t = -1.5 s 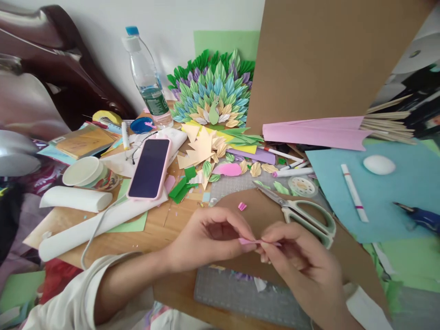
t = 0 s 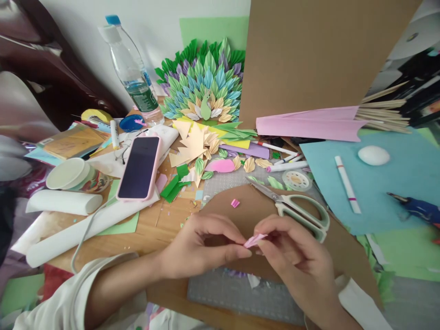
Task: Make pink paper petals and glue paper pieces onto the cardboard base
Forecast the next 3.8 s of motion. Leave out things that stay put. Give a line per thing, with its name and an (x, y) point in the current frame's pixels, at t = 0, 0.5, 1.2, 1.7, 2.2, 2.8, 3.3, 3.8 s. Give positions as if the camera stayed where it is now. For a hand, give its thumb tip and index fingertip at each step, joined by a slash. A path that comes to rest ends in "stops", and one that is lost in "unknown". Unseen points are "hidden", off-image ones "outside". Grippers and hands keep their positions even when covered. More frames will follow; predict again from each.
pink paper petal: (255, 240) (253, 234) (252, 234) (234, 228) (228, 237) (241, 241) (242, 220) (233, 210)
scissors with pale green handles: (285, 203) (285, 203) (285, 203) (285, 203) (285, 203) (285, 203) (285, 203) (321, 192)
left hand: (251, 256)/(254, 255) (250, 246)/(250, 251) (250, 247)/(250, 251) (244, 245)/(254, 242) (246, 250)/(256, 240) (247, 243)/(241, 250) (240, 219)/(235, 230) (229, 209)/(226, 221)
right hand: (258, 238)/(258, 240) (257, 234)/(257, 242) (259, 232)/(257, 240) (245, 245)/(245, 251) (252, 244)/(252, 248) (259, 248)/(257, 244) (294, 213)/(299, 206) (300, 215)/(295, 202)

